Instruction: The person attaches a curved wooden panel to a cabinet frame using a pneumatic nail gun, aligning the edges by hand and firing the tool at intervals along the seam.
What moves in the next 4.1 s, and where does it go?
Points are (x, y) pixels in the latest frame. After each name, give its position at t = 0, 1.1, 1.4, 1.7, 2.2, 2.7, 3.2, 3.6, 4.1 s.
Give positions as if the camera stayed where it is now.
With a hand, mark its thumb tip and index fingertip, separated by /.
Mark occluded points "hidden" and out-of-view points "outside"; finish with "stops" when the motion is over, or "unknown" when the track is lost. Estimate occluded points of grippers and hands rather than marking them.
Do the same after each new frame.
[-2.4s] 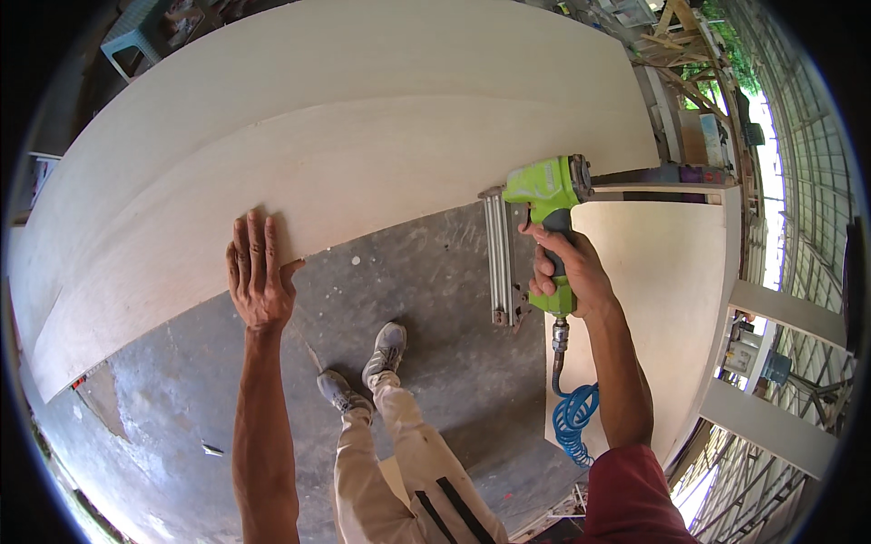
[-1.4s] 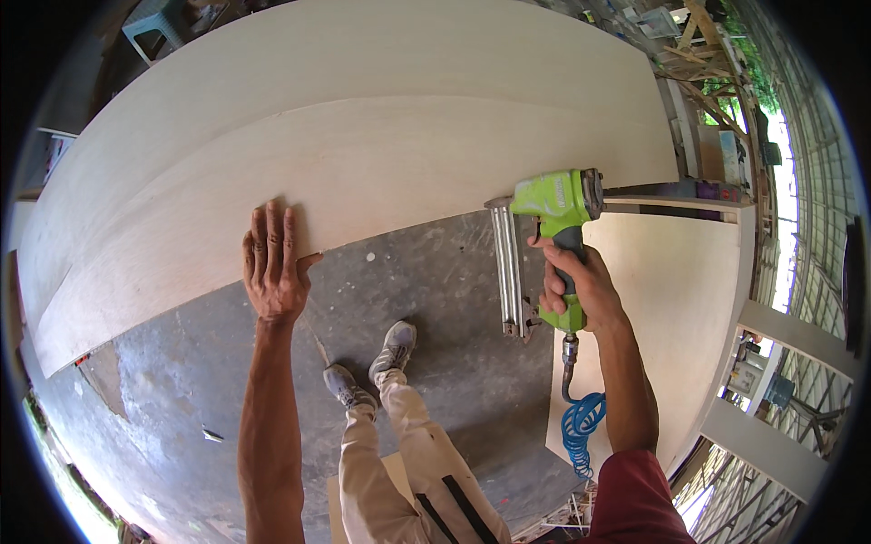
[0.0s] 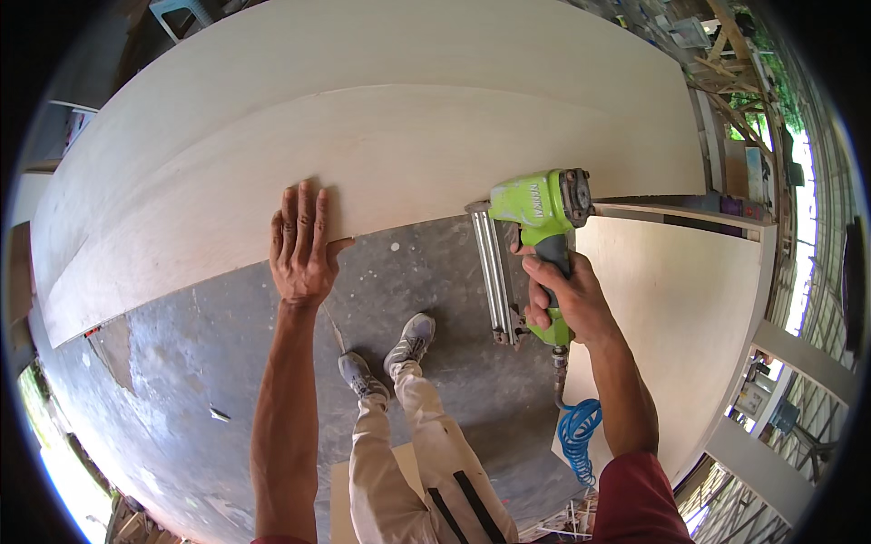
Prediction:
green pneumatic nail gun: (542, 234) (453, 243) (445, 243) (429, 248) (492, 171) (503, 106) (469, 119) stops
right hand: (526, 261)/(518, 258) (442, 277)/(439, 280) (432, 283)/(426, 272) (417, 286)/(423, 292) (476, 202)/(498, 189) (494, 125)/(529, 115) (202, 155)/(203, 122) (117, 143)/(126, 103) (116, 326)/(114, 293)

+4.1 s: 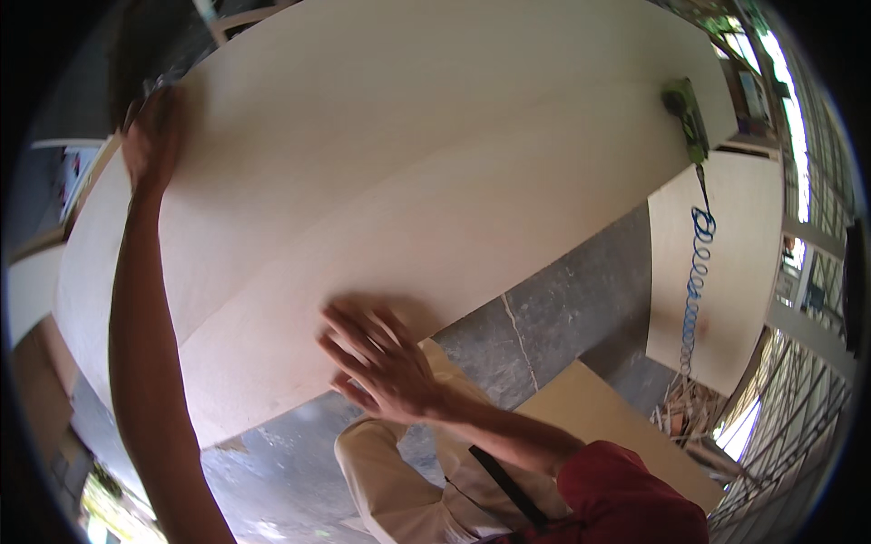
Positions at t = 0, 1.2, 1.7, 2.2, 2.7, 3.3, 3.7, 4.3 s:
green pneumatic nail gun: (687, 116) hidden hidden hidden hidden hidden hidden (627, 84)
left hand: (175, 91)/(165, 81) (163, 104)/(156, 82) (162, 110)/(148, 90) (165, 114)/(142, 95) (155, 118)/(130, 98) (365, 355)/(348, 300) (363, 354)/(352, 303) (353, 360)/(341, 308)
right hand: (335, 377)/(327, 328) (310, 389)/(353, 349) (337, 326)/(358, 349) (347, 334)/(365, 344) (324, 258)/(379, 198) (351, 262)/(395, 216) (512, 225)/(539, 201) (647, 105)/(656, 92)

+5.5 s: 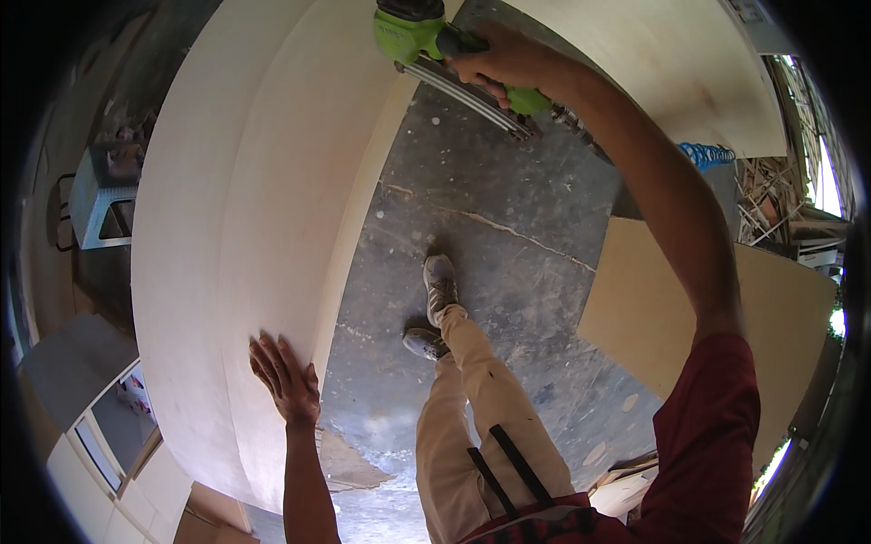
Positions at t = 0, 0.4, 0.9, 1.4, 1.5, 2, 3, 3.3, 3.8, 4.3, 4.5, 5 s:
green pneumatic nail gun: (446, 52) (462, 96) (412, 102) (408, 114) (406, 117) (405, 120) (395, 147) (400, 148) (474, 49) (447, 48) (441, 49) (440, 59)
right hand: (465, 79)/(455, 68) (432, 116)/(441, 125) (391, 90)/(400, 103) (390, 95)/(390, 110) (387, 98)/(388, 111) (378, 103)/(388, 110) (366, 134)/(389, 149) (365, 149)/(379, 167) (473, 83)/(480, 81) (456, 79)/(470, 82) (452, 79)/(467, 83) (455, 94)/(462, 91)

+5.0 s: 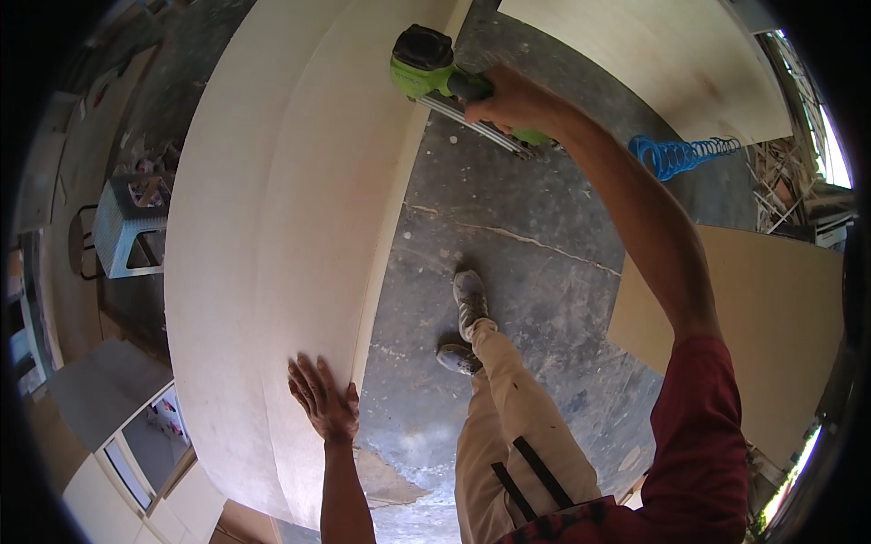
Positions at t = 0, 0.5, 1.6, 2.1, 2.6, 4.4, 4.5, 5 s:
green pneumatic nail gun: (449, 84) (448, 91) (437, 135) (434, 139) (452, 153) (440, 289) (441, 272) (432, 184)
right hand: (467, 117)/(474, 114) (465, 122)/(476, 120) (466, 172)/(465, 161) (460, 178)/(464, 167) (465, 197)/(475, 174) (423, 309)/(447, 310) (423, 288)/(445, 293) (402, 196)/(413, 210)

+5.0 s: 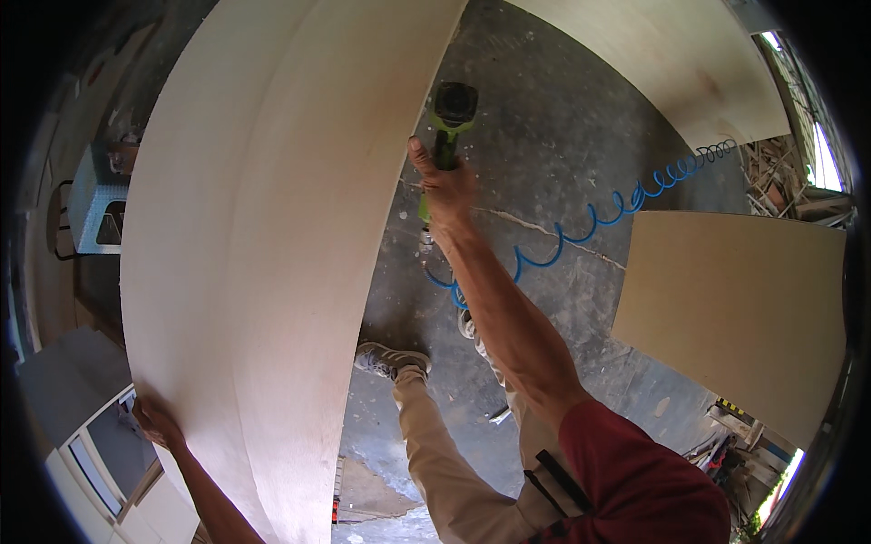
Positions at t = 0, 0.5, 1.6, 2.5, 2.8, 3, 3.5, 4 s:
green pneumatic nail gun: (448, 132) (418, 151) (389, 228) (391, 282) (399, 279) (403, 271) (392, 273) (536, 163)
right hand: (413, 141)/(423, 164) (400, 154)/(385, 171) (372, 246)/(390, 275) (359, 317)/(379, 316) (357, 318)/(394, 304) (355, 318)/(397, 299) (352, 314)/(388, 301) (516, 214)/(523, 191)

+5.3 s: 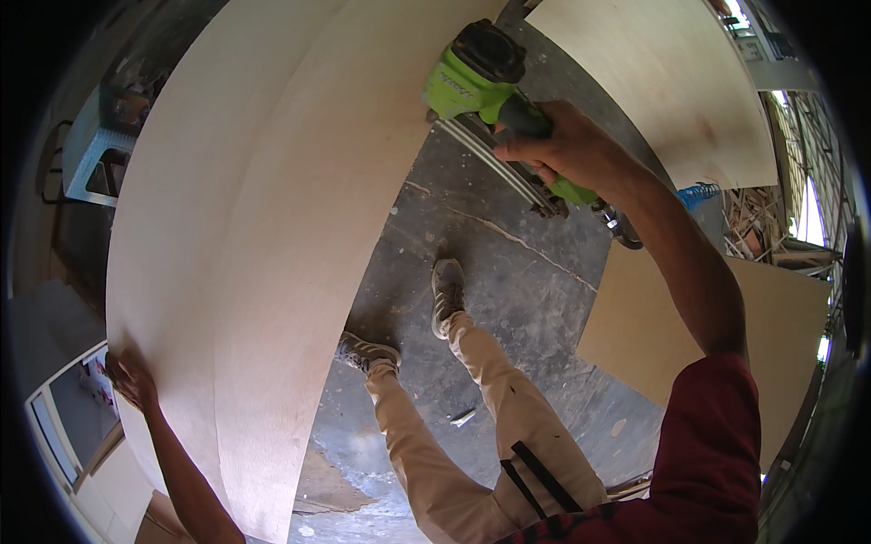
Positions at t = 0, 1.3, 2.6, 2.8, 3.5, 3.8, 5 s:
green pneumatic nail gun: (495, 112) (480, 160) (450, 237) (439, 254) (448, 241) (456, 251) (446, 267)
right hand: (494, 152)/(500, 143) (483, 217)/(495, 206) (456, 292)/(461, 270) (446, 307)/(447, 283) (449, 301)/(463, 285) (463, 310)/(467, 288) (448, 326)/(454, 302)

